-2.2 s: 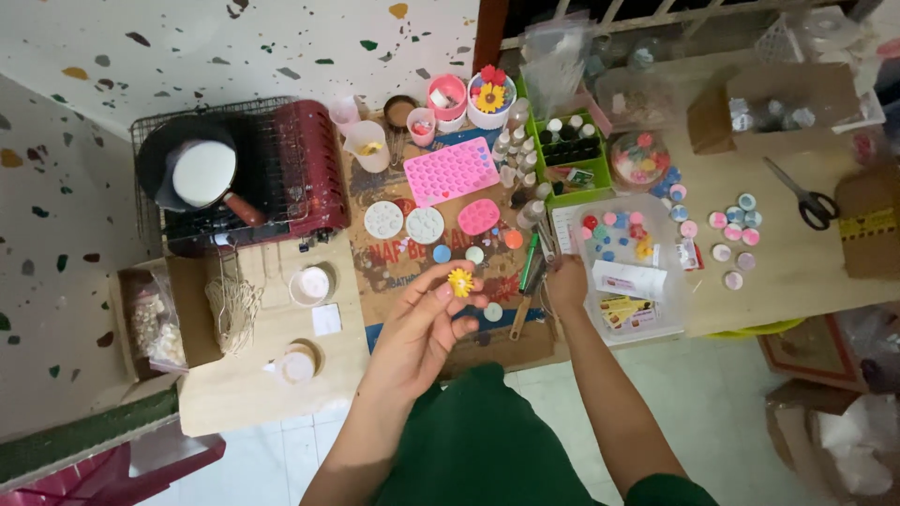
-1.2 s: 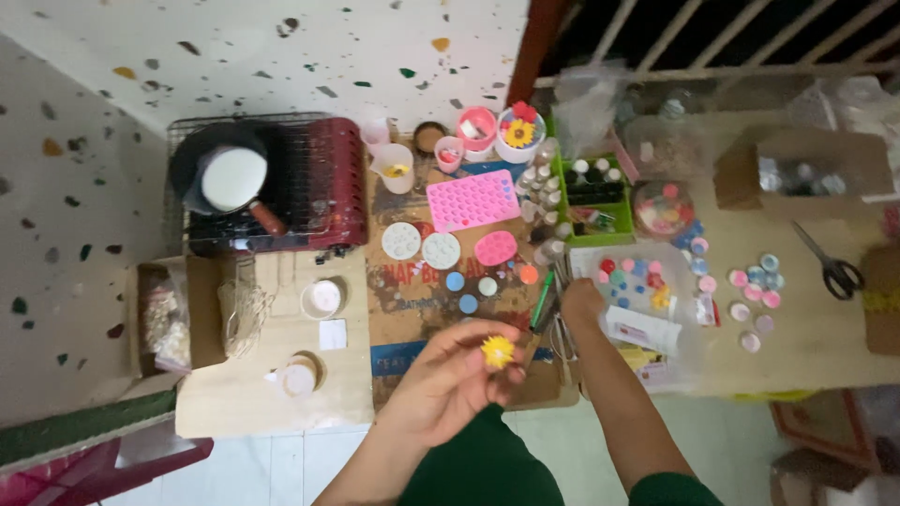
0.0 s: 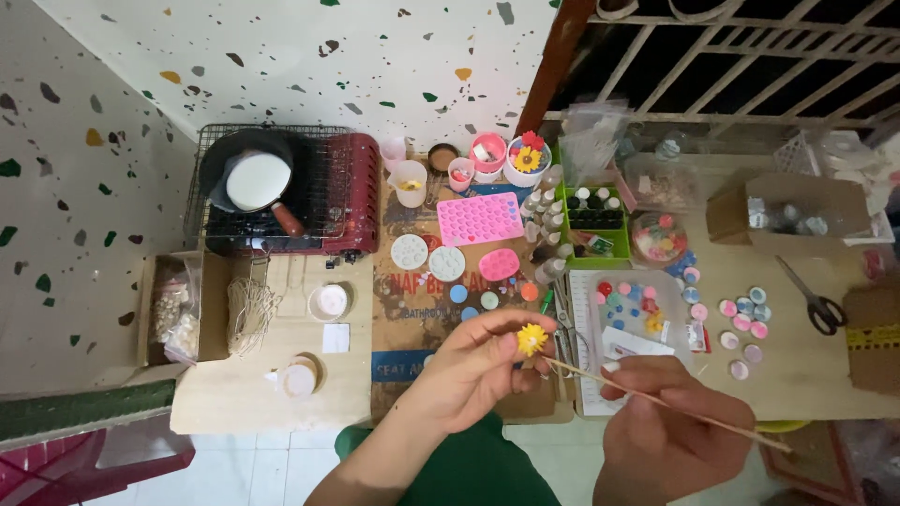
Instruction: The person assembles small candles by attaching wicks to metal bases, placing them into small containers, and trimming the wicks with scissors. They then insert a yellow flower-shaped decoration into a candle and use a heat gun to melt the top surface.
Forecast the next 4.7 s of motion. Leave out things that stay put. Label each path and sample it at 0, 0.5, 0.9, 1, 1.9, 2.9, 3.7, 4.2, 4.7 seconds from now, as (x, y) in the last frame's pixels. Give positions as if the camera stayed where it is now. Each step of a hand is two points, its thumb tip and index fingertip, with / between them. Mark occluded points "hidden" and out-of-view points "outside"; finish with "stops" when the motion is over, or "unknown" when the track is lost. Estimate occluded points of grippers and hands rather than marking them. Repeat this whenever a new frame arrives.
yellow wax flower: (530, 339) (536, 343) (520, 318) (518, 309) (511, 321) (555, 351) (561, 380) (564, 341) (596, 348)
white tealight candle in metal cup: (432, 358) (432, 358) (432, 358) (432, 358) (432, 358) (432, 358) (432, 358) (486, 312) (528, 346)
left hand: (517, 340)/(545, 322) (519, 343)/(549, 328) (505, 320)/(529, 298) (503, 312)/(520, 293) (504, 314)/(505, 317) (462, 365)/(447, 342) (443, 389)/(420, 354) (493, 334)/(479, 303) (532, 373)/(523, 319)
right hand: (636, 398)/(684, 393) (627, 388)/(670, 389) (611, 326)/(619, 310) (579, 333)/(577, 330) (503, 333)/(514, 309) (562, 347)/(547, 348) (567, 378)/(559, 381) (574, 343)/(559, 339) (611, 357)/(583, 330)

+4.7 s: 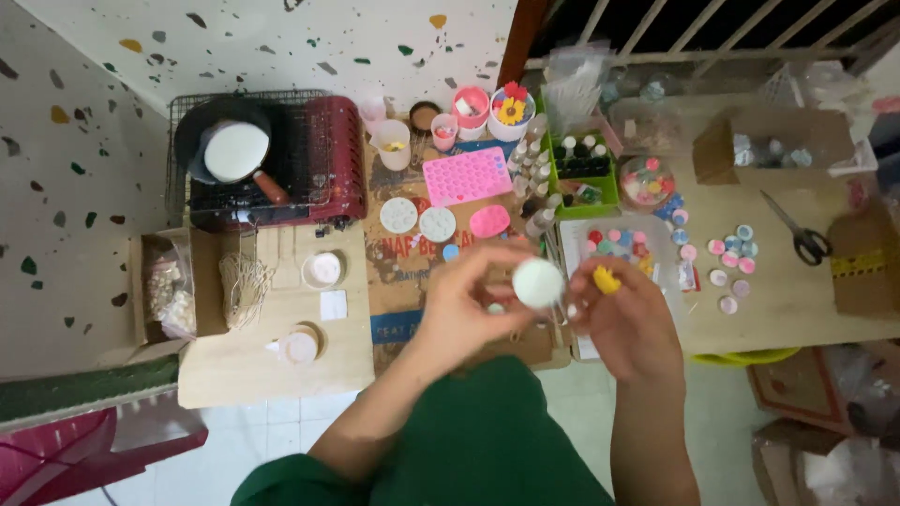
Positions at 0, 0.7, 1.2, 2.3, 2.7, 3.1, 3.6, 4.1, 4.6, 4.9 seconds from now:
yellow wax flower: (606, 280) (657, 352) (660, 347) (641, 284) (636, 293) (632, 295) (621, 297) (604, 299) (588, 301) (596, 305)
white tealight candle in metal cup: (537, 282) (491, 250) (493, 246) (608, 294) (609, 299) (607, 298) (607, 302) (586, 289) (575, 295) (578, 300)
left hand: (543, 309)/(530, 256) (514, 283)/(506, 258) (497, 253)/(486, 229) (615, 338)/(619, 263) (614, 342)/(620, 268) (605, 340)/(616, 268) (606, 342)/(617, 272) (571, 330)/(601, 262) (552, 329)/(597, 266) (549, 324)/(601, 271)
right hand: (622, 287)/(592, 264) (667, 356)/(652, 345) (669, 352)/(657, 343) (653, 302)/(628, 269) (642, 309)/(621, 276) (635, 315)/(623, 274) (616, 318)/(617, 277) (589, 324)/(617, 285) (587, 329)/(618, 300) (592, 325)/(607, 312)

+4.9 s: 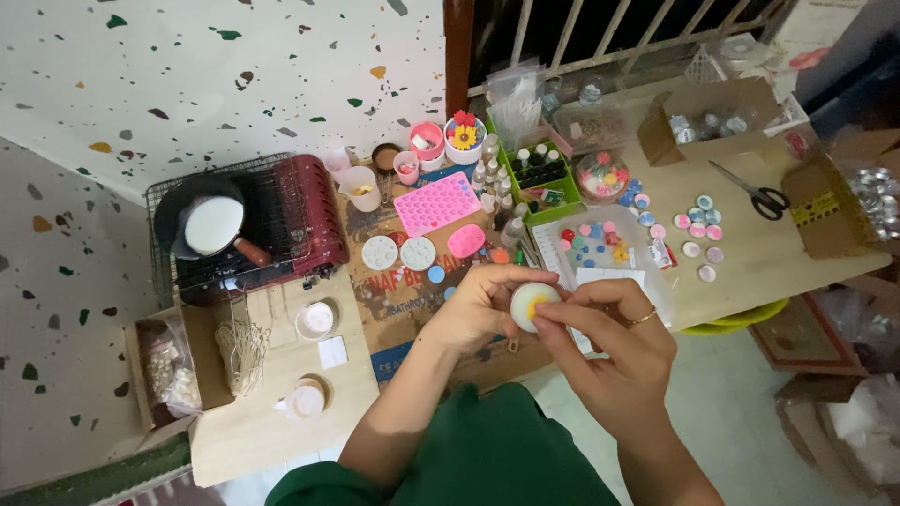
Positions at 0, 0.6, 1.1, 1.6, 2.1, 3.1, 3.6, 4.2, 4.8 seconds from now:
yellow wax flower: (539, 305) (545, 297) (575, 348) outside outside outside outside hidden hidden
white tealight candle in metal cup: (534, 306) (541, 291) (567, 331) (593, 479) outside outside outside hidden hidden
left hand: (514, 335)/(549, 276) (508, 285)/(547, 274) (545, 333)/(583, 307) (582, 498)/(618, 460) outside outside outside unknown
right hand: (540, 325)/(548, 310) (552, 319)/(566, 282) (566, 358)/(585, 336) outside outside unknown

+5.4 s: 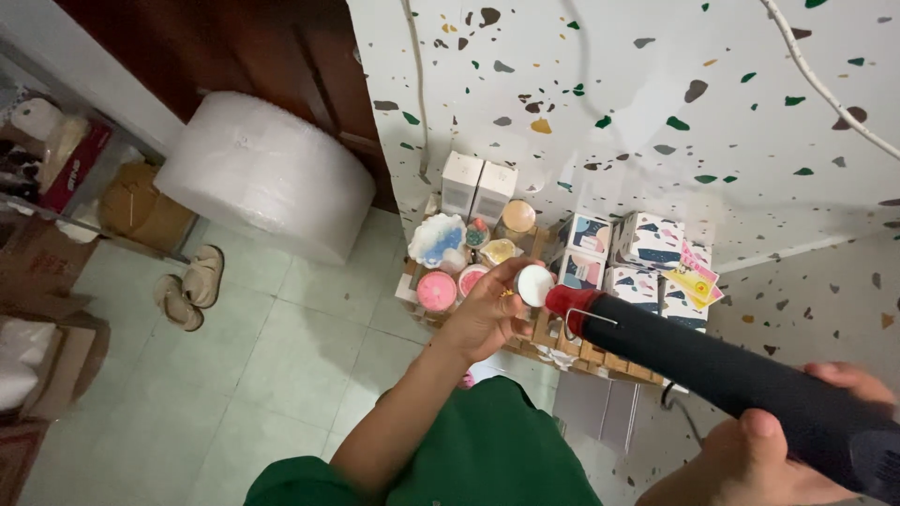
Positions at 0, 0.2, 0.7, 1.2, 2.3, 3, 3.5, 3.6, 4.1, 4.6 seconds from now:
yellow wax flower: (508, 297) (507, 291) (510, 288) (508, 303) (496, 323) (498, 327) (501, 324) (499, 323) (535, 324) (550, 317)
white tealight candle in metal cup: (536, 285) (535, 279) (538, 278) (529, 283) (513, 300) (514, 304) (517, 301) (512, 298) (537, 288) (550, 280)
black heat gun with red nozzle: (734, 379) (734, 371) (735, 363) (722, 364) (704, 373) (706, 377) (738, 363) (745, 329) (601, 322) (607, 332)
left hand: (520, 303)/(533, 262) (519, 298)/(530, 257) (522, 294)/(532, 254) (501, 282)/(532, 270) (488, 269)/(523, 298) (487, 264)/(531, 300) (493, 265)/(531, 303) (488, 267)/(527, 298) (511, 272)/(560, 283) (523, 267)/(570, 275)
right hand: (765, 408)/(850, 387) (762, 400)/(834, 373) (765, 392)/(837, 365) (755, 394)/(825, 369) (772, 418)/(818, 378) (782, 430)/(843, 395) (802, 399)/(871, 387) (776, 328)/(829, 339) (617, 314)/(621, 334) (614, 335)/(621, 342)

